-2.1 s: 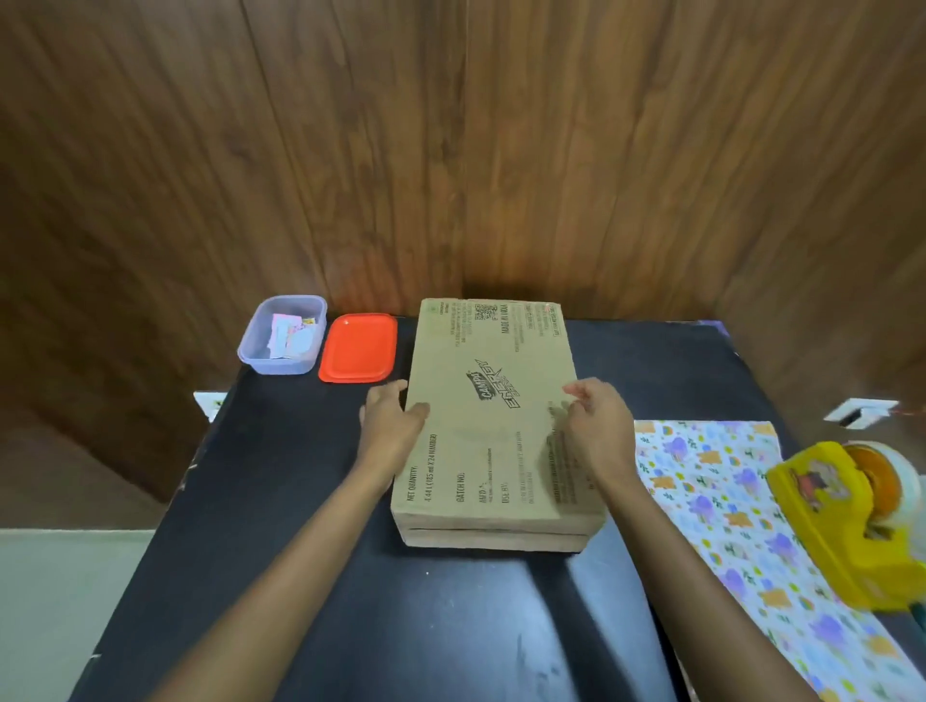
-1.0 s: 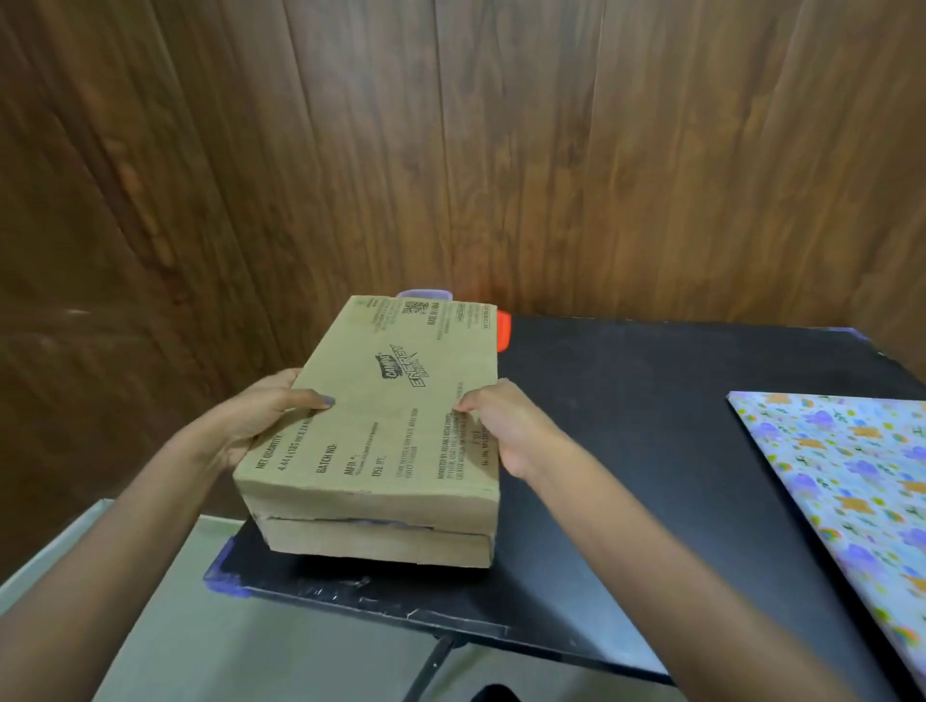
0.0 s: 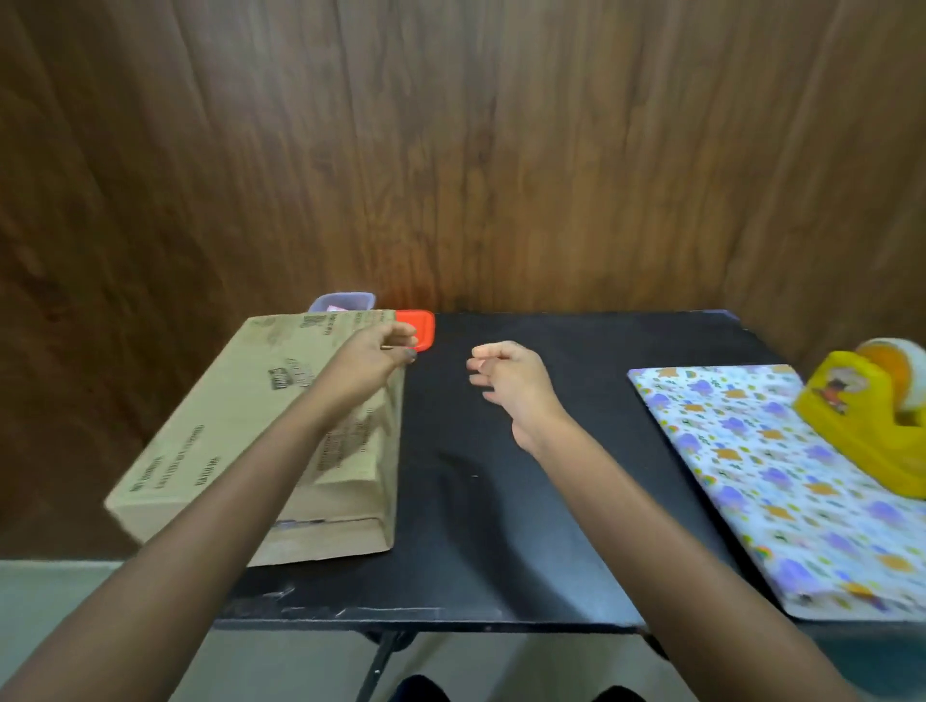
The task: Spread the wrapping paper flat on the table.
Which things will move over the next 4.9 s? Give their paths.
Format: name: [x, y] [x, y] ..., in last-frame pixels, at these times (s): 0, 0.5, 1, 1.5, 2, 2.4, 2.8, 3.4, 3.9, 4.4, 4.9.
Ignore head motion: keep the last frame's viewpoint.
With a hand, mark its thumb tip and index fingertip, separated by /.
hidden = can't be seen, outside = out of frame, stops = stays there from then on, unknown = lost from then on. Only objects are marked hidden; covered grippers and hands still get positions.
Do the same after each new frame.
patterned wrapping paper: [789, 485] [789, 485] [774, 472] [691, 455] [674, 459] [644, 437] [653, 428] [547, 292] [531, 372] [559, 394] [552, 418]
yellow tape dispenser: [872, 412] [872, 412] [871, 411] [890, 412] [915, 411] stops
left hand: [411, 352]/[417, 335] [663, 423]/[646, 416] [710, 451]/[698, 437] [628, 427]/[619, 416] [656, 449]/[610, 401] [708, 479]/[688, 488] [624, 358]/[619, 397] [355, 293]/[361, 329] [357, 381]/[380, 407] [395, 382]/[324, 341] [521, 218]/[502, 160]
right hand: [485, 366]/[470, 355] [810, 394]/[791, 402] [910, 442]/outside [899, 440]/outside [814, 497]/[832, 509] [783, 437]/[776, 446] [732, 406]/[731, 424] [730, 233]/[714, 231] [651, 185]/[647, 182] [646, 128]/[610, 138] [593, 183]/[562, 186]

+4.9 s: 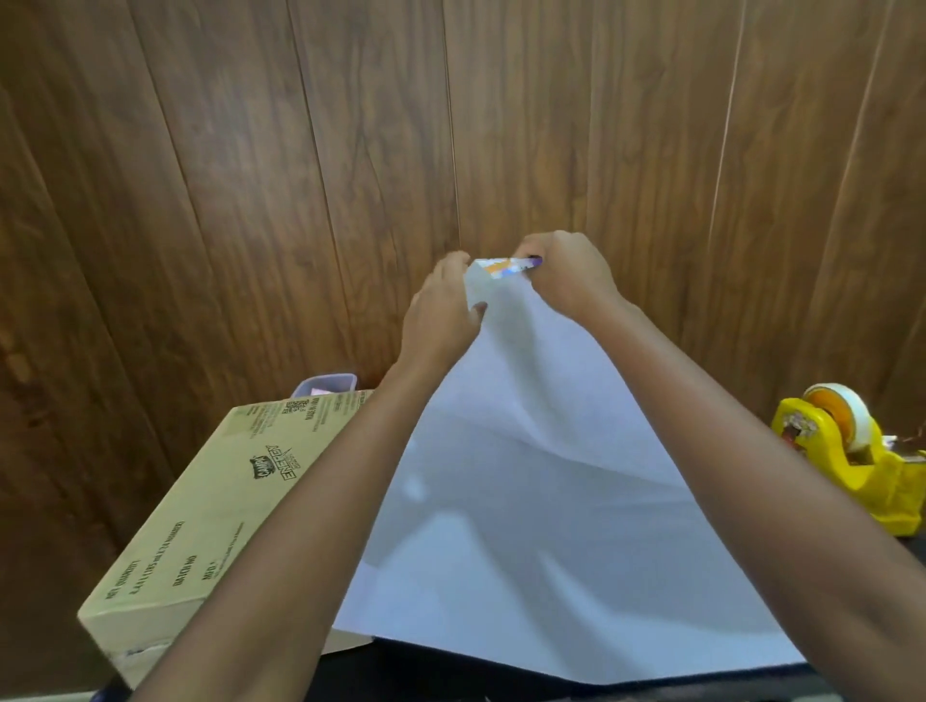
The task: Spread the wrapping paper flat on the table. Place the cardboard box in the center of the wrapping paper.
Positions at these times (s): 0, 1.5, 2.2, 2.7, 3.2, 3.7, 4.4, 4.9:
brown cardboard box: [217, 521] [217, 521] [217, 521] [217, 521] [284, 505] [481, 447] [562, 507] [569, 484]
patterned wrapping paper: [528, 485] [539, 453] [553, 546] [612, 689] stops
left hand: [486, 303]/[466, 256] [439, 372]/[391, 347] [501, 491]/[471, 469] [355, 405]/[367, 421] [215, 483]/[188, 502] [387, 432]/[398, 421] [459, 409]/[423, 393] [452, 418]/[426, 430]
right hand: [545, 270]/[519, 274] [560, 467]/[559, 454] [572, 491]/[580, 478] [484, 458]/[470, 463] [365, 461]/[344, 473] [540, 405]/[528, 422] [693, 459]/[708, 447] [701, 453]/[716, 431]

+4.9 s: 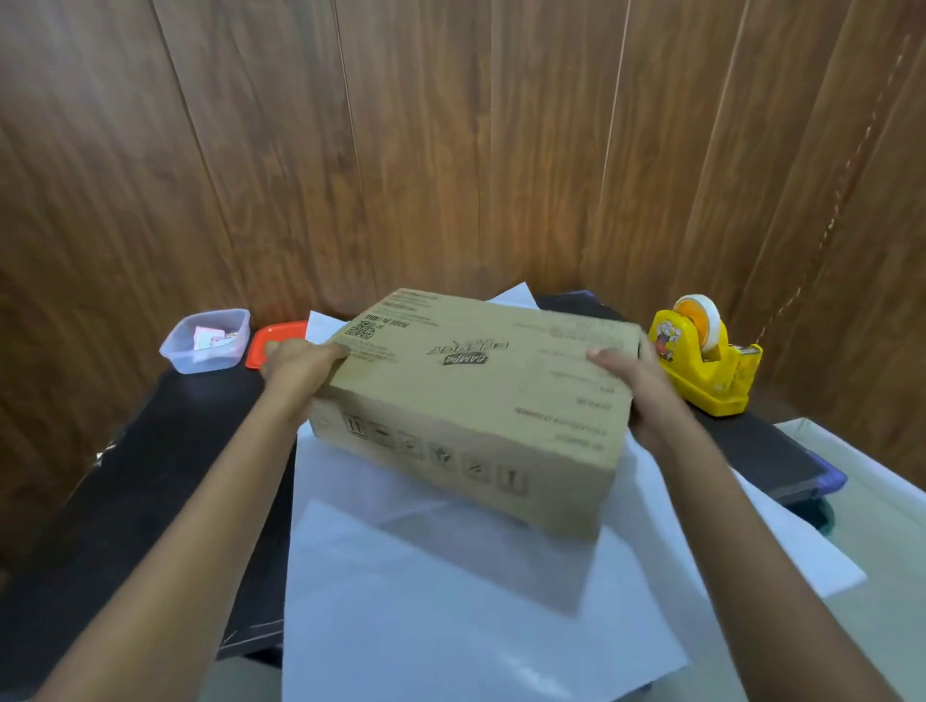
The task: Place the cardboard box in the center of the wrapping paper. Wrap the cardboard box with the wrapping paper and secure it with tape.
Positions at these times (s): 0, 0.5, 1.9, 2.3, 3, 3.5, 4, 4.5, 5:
brown cardboard box: [475, 398] [511, 429] [505, 424] [511, 447] stops
patterned wrapping paper: [499, 543] [499, 543] [499, 543] [499, 543] [400, 336] [381, 286] [388, 253] [505, 549] [517, 433]
left hand: [353, 339]/[327, 355] [379, 426]/[332, 417] [389, 425]/[373, 414] [374, 324]/[377, 313] [323, 357]/[312, 359] [301, 297]/[300, 296] [279, 309]/[282, 299] [170, 254]/[181, 221] [513, 465]/[493, 424]
right hand: [586, 354]/[601, 335] [594, 349]/[577, 336] [594, 368]/[592, 363] [508, 325]/[494, 320] [434, 340]/[430, 332] [441, 321]/[445, 303] [471, 204]/[465, 173] [521, 312]/[522, 324] [546, 445]/[544, 453]

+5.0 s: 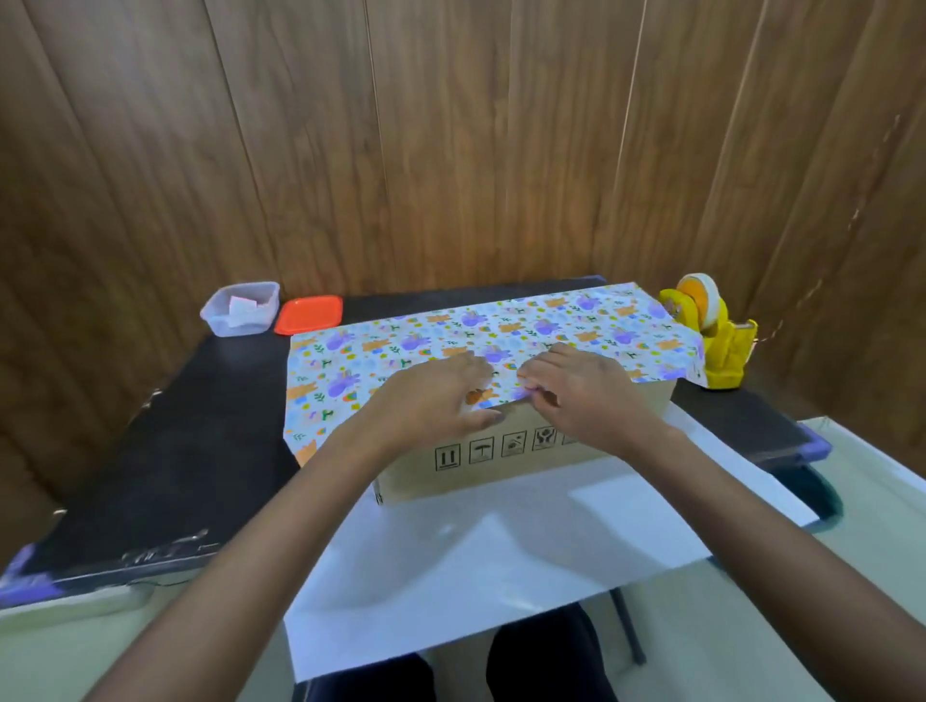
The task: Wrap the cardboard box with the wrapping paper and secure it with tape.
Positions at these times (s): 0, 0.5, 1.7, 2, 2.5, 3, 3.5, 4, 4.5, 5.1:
brown cardboard box: [514, 431] [519, 436] [479, 380] [481, 383] [477, 374] [476, 374] [476, 370] [475, 371] [473, 370] [462, 361]
patterned wrapping paper: [499, 362] [498, 369] [470, 320] [471, 315] [466, 310] [466, 310] [466, 311] [466, 312] [464, 313] [448, 307]
left hand: [503, 405]/[489, 374] [501, 423]/[516, 368] [451, 412]/[450, 346] [450, 406]/[448, 343] [450, 399]/[446, 342] [454, 408]/[455, 332] [464, 405]/[466, 323] [460, 408]/[462, 336] [456, 409]/[457, 336] [444, 407]/[443, 339]
right hand: [533, 390]/[534, 401] [554, 409]/[555, 421] [480, 462]/[478, 466] [531, 393]/[536, 397] [475, 437]/[486, 409] [492, 469]/[482, 463] [506, 504]/[480, 495] [511, 516]/[482, 510] [511, 481]/[482, 475] [509, 376]/[492, 379]

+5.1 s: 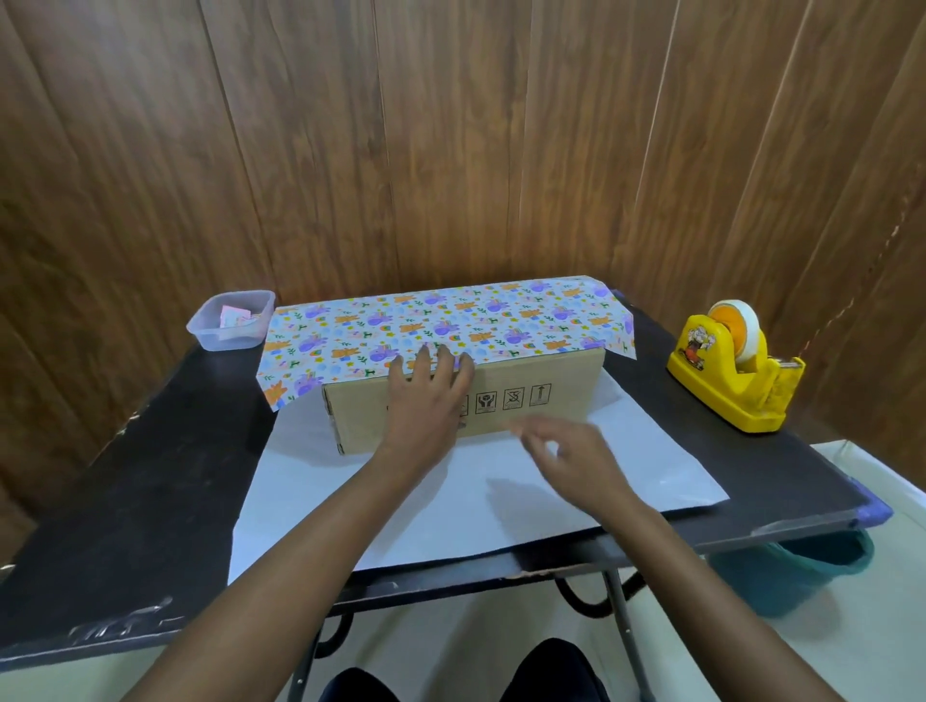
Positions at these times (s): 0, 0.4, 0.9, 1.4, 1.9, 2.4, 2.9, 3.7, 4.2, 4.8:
patterned wrapping paper: [456, 330] [445, 328] [442, 335] [454, 337] [448, 324] [440, 329] stops
yellow tape dispenser: [734, 369] [734, 369] [734, 369] [734, 369] [734, 369] [734, 369] [724, 364] [698, 362] stops
left hand: [449, 444]/[450, 369] [459, 407]/[446, 373] [375, 318]/[328, 306] [420, 327]/[414, 306] [504, 375]/[484, 325] [494, 396]/[483, 327] stops
right hand: [524, 422]/[504, 423] [464, 329]/[460, 315] [465, 332]/[464, 314] [490, 313]/[496, 295] [498, 327]/[501, 310] [684, 332]/[710, 303] [745, 398]/[775, 360] [706, 336]/[719, 356] [711, 344]/[732, 353] [717, 364]/[710, 368]

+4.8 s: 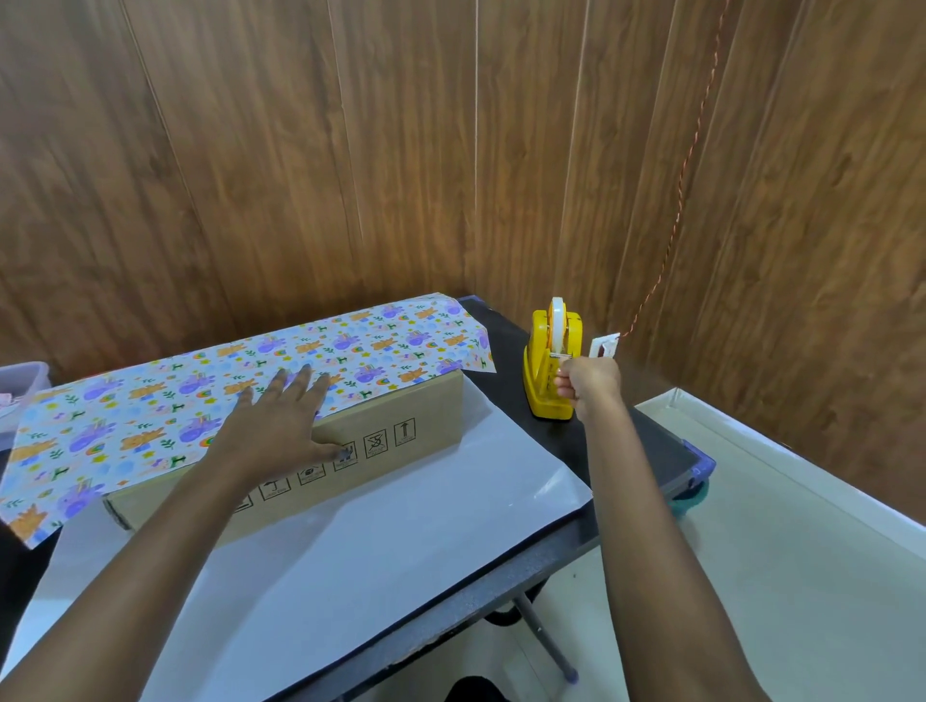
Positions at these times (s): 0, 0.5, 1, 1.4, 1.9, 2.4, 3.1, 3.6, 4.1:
piece of clear tape: [558, 360] [557, 365] [479, 363] [365, 386] [312, 407] [309, 410] [324, 411] [314, 413] [314, 414]
left hand: [349, 445]/[326, 365] [349, 444]/[326, 364] [349, 442]/[334, 363] [350, 444]/[355, 371] [336, 449]/[328, 376] [337, 448]/[330, 382] [339, 447]/[321, 369] stops
right hand: [565, 362]/[560, 368] [557, 369]/[552, 368] [482, 360]/[479, 374] [365, 389]/[371, 402] [323, 411]/[319, 422] [320, 412]/[320, 416] [326, 408]/[329, 421] stops

